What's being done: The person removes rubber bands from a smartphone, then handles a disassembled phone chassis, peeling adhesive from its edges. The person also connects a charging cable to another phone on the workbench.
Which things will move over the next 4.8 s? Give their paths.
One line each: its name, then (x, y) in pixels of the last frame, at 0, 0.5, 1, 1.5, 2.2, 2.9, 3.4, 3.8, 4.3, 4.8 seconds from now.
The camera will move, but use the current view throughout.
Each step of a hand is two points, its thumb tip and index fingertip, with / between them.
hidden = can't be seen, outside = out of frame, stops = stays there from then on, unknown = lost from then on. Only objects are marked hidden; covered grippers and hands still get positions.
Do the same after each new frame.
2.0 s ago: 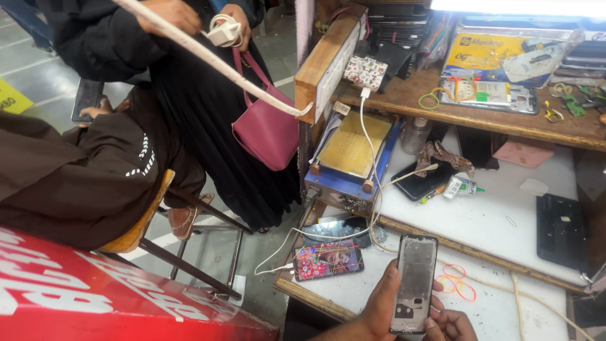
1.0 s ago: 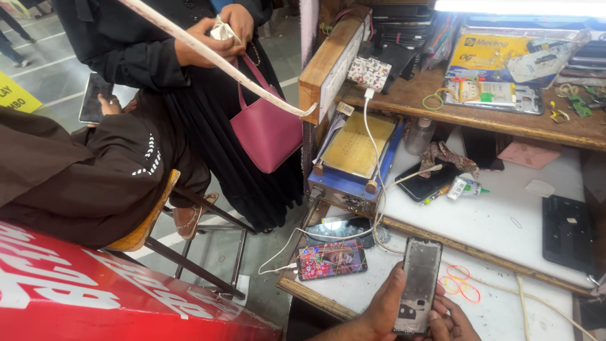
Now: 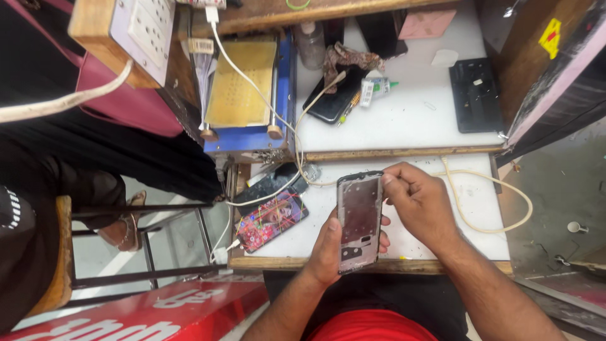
disassembled phone chassis: (360, 222) (364, 222) (364, 223) (370, 223) (371, 221) (386, 220) (338, 208) (367, 207) (380, 213) (346, 194)
left hand: (329, 220)/(372, 201) (336, 225)/(372, 207) (333, 225)/(371, 209) (338, 230)/(375, 212) (348, 236)/(375, 210) (386, 257)/(368, 212) (319, 216)/(345, 196) (359, 232)/(361, 202) (377, 245)/(367, 211) (342, 222)/(348, 196)
right hand: (386, 181)/(380, 183) (390, 200)/(382, 183) (389, 206)/(381, 184) (392, 203)/(382, 198) (398, 200)/(384, 196) (387, 207)/(389, 202) (402, 203)/(399, 209) (383, 195)/(381, 186) (391, 198)/(394, 191) (413, 215)/(409, 217)

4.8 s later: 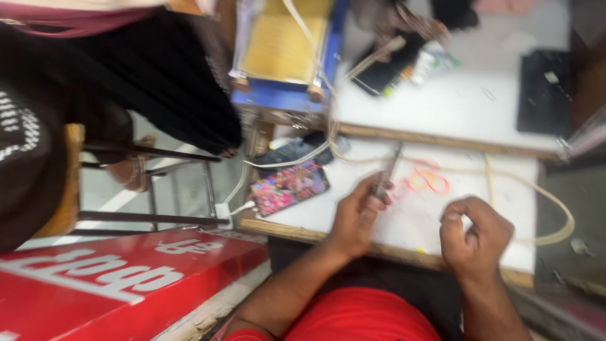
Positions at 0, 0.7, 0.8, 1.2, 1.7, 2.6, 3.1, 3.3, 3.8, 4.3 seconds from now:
disassembled phone chassis: (386, 174) (426, 208) (429, 210) (423, 207) (403, 213) (410, 213) (408, 217) (411, 220) (407, 209) (421, 216)
left hand: (379, 203)/(385, 177) (419, 240)/(412, 199) (422, 244)/(413, 199) (410, 236)/(405, 196) (382, 220)/(410, 202) (388, 221)/(418, 216) (389, 224)/(419, 222) (391, 224)/(422, 221) (401, 231)/(412, 209) (412, 255)/(409, 211)
right hand: (453, 210)/(447, 211) (440, 193)/(441, 189) (441, 195)/(445, 192) (451, 193)/(452, 197) (429, 195)/(430, 176) (435, 195)/(434, 182) (436, 197)/(433, 186) (439, 192)/(433, 185) (435, 201)/(437, 189) (439, 201)/(438, 189)

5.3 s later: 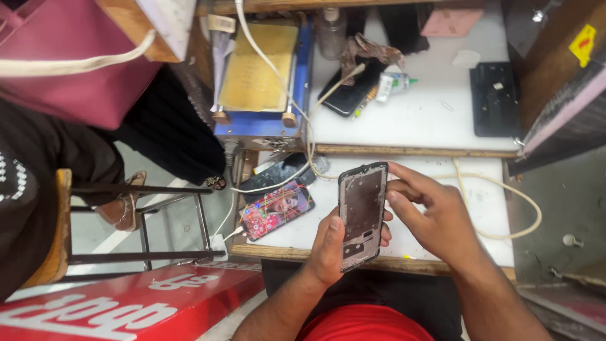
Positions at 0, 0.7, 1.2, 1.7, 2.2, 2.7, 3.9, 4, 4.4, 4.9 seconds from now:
disassembled phone chassis: (363, 216) (377, 224) (378, 221) (382, 221) (383, 222) (390, 217) (367, 207) (371, 210) (383, 206) (375, 211)
left hand: (331, 218)/(376, 201) (350, 232)/(390, 216) (353, 233)/(388, 219) (360, 238)/(393, 225) (361, 236)/(393, 225) (389, 244)/(386, 205) (353, 230)/(371, 211) (364, 238)/(368, 209) (372, 247)/(364, 209) (347, 220)/(376, 218)
right hand: (394, 199)/(392, 166) (404, 196)/(396, 186) (405, 194)/(399, 178) (409, 189)/(401, 179) (411, 195)/(403, 182) (407, 197)/(408, 187) (391, 189)/(390, 176) (392, 186)/(391, 173) (401, 178)/(401, 170) (406, 182)/(405, 165)

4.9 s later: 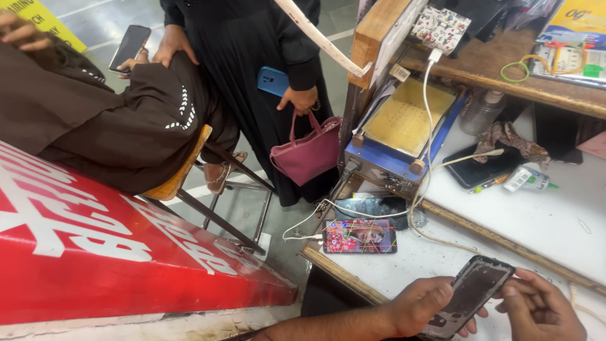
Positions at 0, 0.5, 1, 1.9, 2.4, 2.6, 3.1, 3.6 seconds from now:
disassembled phone chassis: (468, 297) (465, 311) (462, 322) (467, 314) (473, 302) (478, 306) (489, 315) (479, 314)
left hand: (447, 286)/(472, 304) (444, 296)/(473, 316) (450, 306)/(477, 330) (449, 287)/(487, 311) (447, 285)/(488, 302) (456, 295)/(492, 306) (470, 307)/(496, 323) (465, 308)/(494, 326)
right hand: (512, 290)/(519, 274) (508, 307)/(511, 290) (500, 323)/(510, 303) (524, 306)/(525, 291) (524, 290)/(530, 272) (525, 293)/(533, 275) (534, 297)/(531, 285) (527, 298)/(523, 289)

